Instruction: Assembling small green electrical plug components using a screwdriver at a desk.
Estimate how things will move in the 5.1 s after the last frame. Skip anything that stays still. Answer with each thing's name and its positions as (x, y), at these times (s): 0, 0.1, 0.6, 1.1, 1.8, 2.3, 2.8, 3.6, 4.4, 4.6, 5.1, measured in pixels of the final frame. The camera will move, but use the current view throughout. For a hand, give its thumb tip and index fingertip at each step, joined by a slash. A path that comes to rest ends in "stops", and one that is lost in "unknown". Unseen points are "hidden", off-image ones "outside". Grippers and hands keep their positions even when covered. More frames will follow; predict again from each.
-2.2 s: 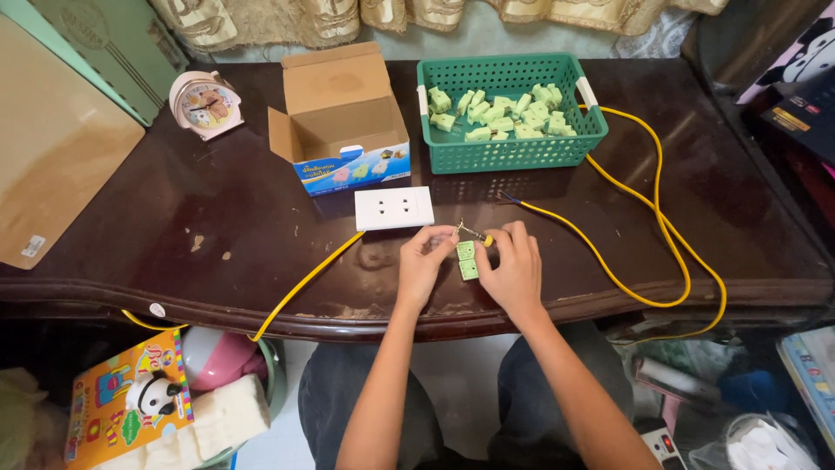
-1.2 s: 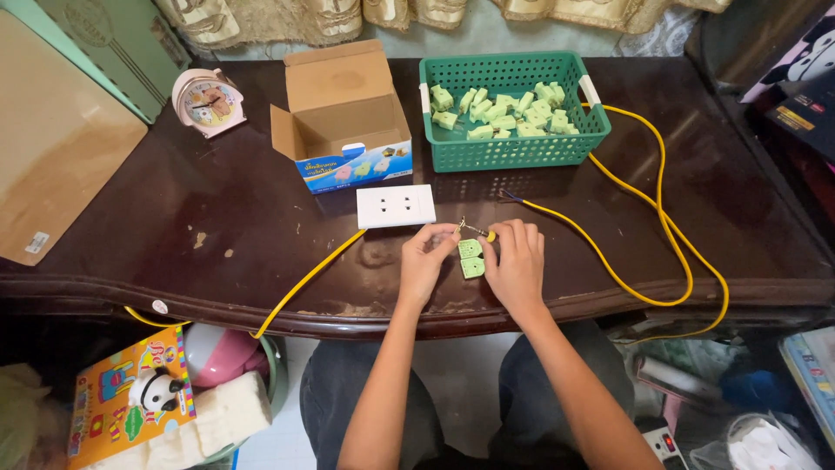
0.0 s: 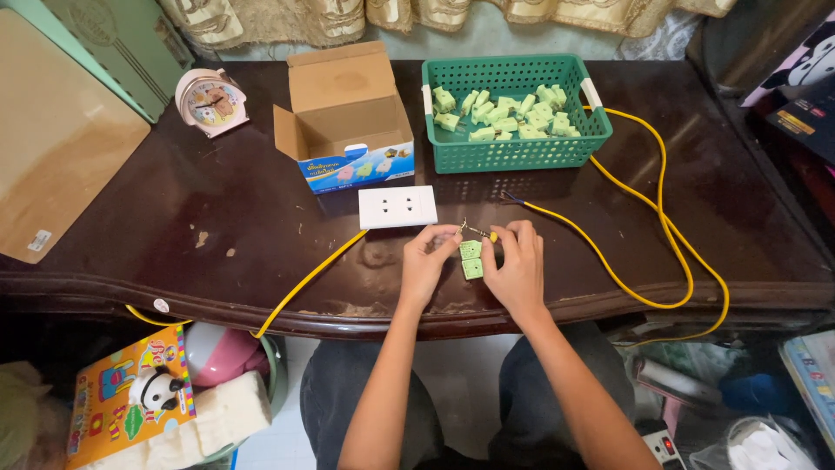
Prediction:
red and yellow screwdriver: (496, 239) (496, 239) (496, 237) (496, 241) (496, 239) (497, 238) (495, 244) (570, 201) (583, 209) stops
left hand: (463, 238)/(460, 229) (463, 239)/(460, 228) (462, 238)/(458, 228) (463, 239)/(459, 228) (463, 239)/(460, 228) (464, 238)/(461, 228) (463, 240)/(460, 230) (459, 238)/(455, 225) (452, 232)/(450, 224) stops
right hand: (485, 239)/(492, 233) (487, 241)/(493, 234) (484, 241)/(493, 233) (482, 241)/(495, 238) (482, 239)/(494, 231) (487, 242)/(494, 235) (483, 244)/(497, 241) (555, 202)/(570, 196) (539, 214)/(543, 211) (515, 220)/(518, 217) (488, 238)/(496, 238)

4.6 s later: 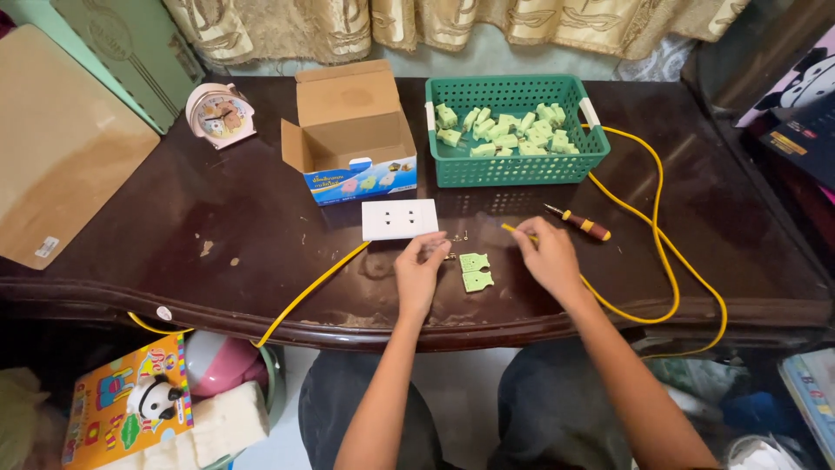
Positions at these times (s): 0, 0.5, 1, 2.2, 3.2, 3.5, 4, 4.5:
small metal plug pins: (457, 239) (459, 242) (456, 247) (453, 269) (458, 267) (460, 267) stops
left hand: (449, 247)/(444, 234) (457, 253)/(450, 231) (451, 253)/(445, 238) (449, 264)/(442, 265) (453, 263)/(455, 265) (452, 262)/(455, 269) (455, 261)/(458, 266) (462, 271)/(461, 270)
right hand: (515, 234)/(518, 232) (488, 251)/(496, 252) (493, 249)/(502, 250) (493, 271)/(499, 269) (503, 267)/(509, 266) stops

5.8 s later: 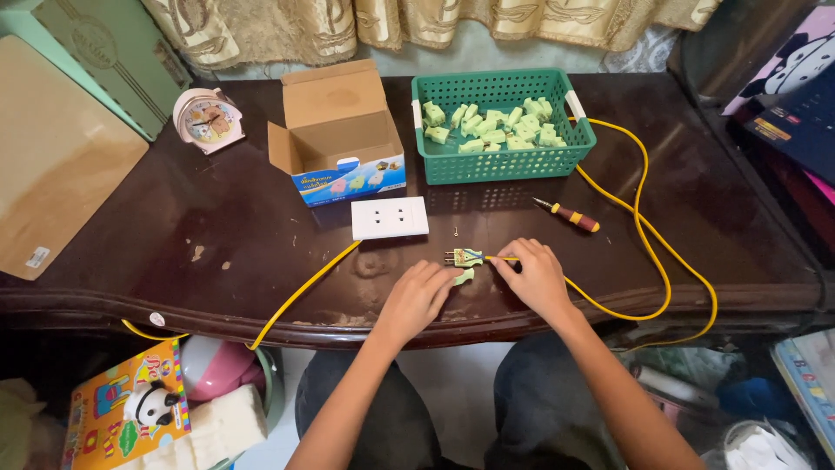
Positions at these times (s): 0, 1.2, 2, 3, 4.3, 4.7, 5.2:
light green plug shell half: (468, 257) (473, 257) (482, 235) (455, 241) (433, 218) (437, 220) (441, 222)
light green plug shell half: (463, 277) (472, 256) (481, 233) (456, 240) (434, 217) (439, 219) (442, 221)
small metal plug pins: (451, 258) hidden (470, 221) (443, 227) (433, 203) (435, 203) (439, 206)
left hand: (453, 282)/(459, 277) (464, 265)/(469, 254) (465, 251)/(456, 239) (456, 241)/(446, 239) (439, 225)/(432, 219) (439, 223)/(439, 218) (440, 227)/(445, 226)
right hand: (492, 264)/(501, 260) (486, 270)/(488, 252) (480, 241)/(487, 236) (462, 244)/(455, 240) (459, 228)/(459, 222) (454, 217)/(457, 216) (444, 225)/(446, 224)

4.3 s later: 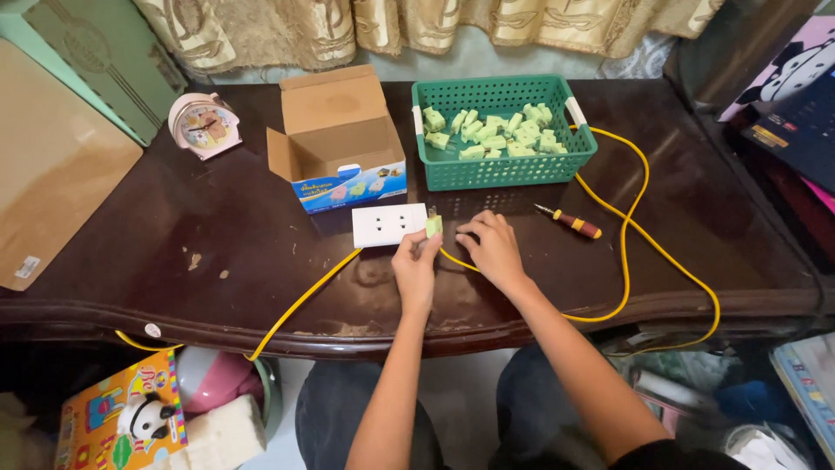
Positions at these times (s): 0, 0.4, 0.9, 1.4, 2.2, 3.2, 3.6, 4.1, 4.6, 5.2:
red and yellow screwdriver: (571, 222) (571, 222) (571, 222) (571, 222) (529, 226) (483, 246) (477, 247) (477, 249) stops
tiny metal screw: (457, 232) (453, 226) (444, 235) (438, 235) (440, 235) (444, 237) hidden hidden hidden hidden
right hand: (459, 238)/(459, 231) (455, 228)/(458, 227) (446, 236)/(448, 236) (446, 252)/(440, 238) (529, 232)/(525, 224) (462, 244)/(472, 254) (459, 258)/(476, 249) (460, 266)/(474, 235) (471, 238)/(480, 259) (462, 254)/(474, 258)

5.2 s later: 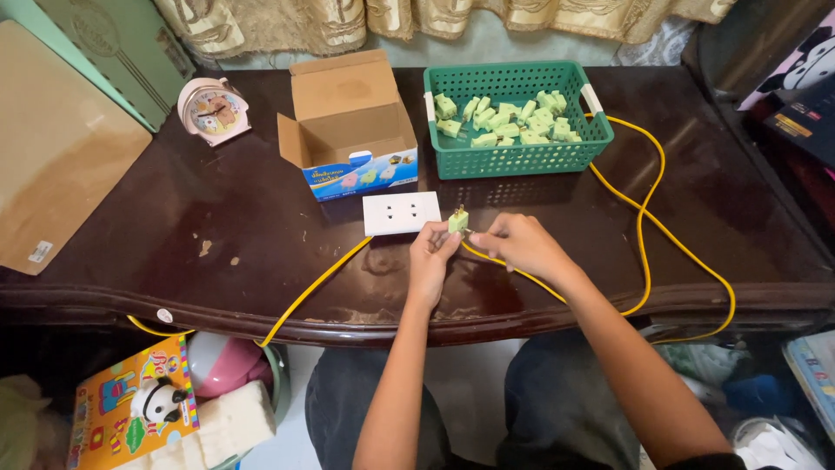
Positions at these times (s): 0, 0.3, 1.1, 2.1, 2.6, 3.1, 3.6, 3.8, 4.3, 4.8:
red and yellow screwdriver: (493, 243) (493, 243) (495, 248) (492, 248) (492, 258) (481, 260) (555, 228) (575, 228) (585, 236) (585, 236)
light green plug shell half: (455, 222) (457, 222) (461, 223) (459, 223) (459, 222) (458, 223) (451, 222) (448, 224) (451, 221) (452, 203)
light green plug shell half: (459, 223) (461, 223) (463, 225) (463, 224) (463, 224) (462, 225) (452, 222) (450, 225) (453, 222) (452, 202)
small metal plug pins: (459, 210) (461, 210) (466, 212) (465, 211) (467, 212) (464, 210) (448, 206) (444, 210) (438, 208) (432, 205)
left hand: (459, 234)/(457, 225) (460, 235)/(458, 226) (462, 236)/(460, 227) (460, 236)/(460, 227) (456, 234)/(458, 225) (456, 234)/(457, 226) (456, 229)/(450, 211) (452, 227)/(450, 213) (456, 229)/(444, 201) (434, 227)/(388, 193)
right hand: (475, 242)/(487, 245) (482, 224)/(490, 249) (487, 228)/(488, 257) (477, 249)/(489, 254) (476, 230)/(481, 257) (469, 242)/(476, 259) (543, 226)/(549, 224) (564, 230)/(575, 222) (466, 272)/(459, 265) (456, 204)/(456, 190)

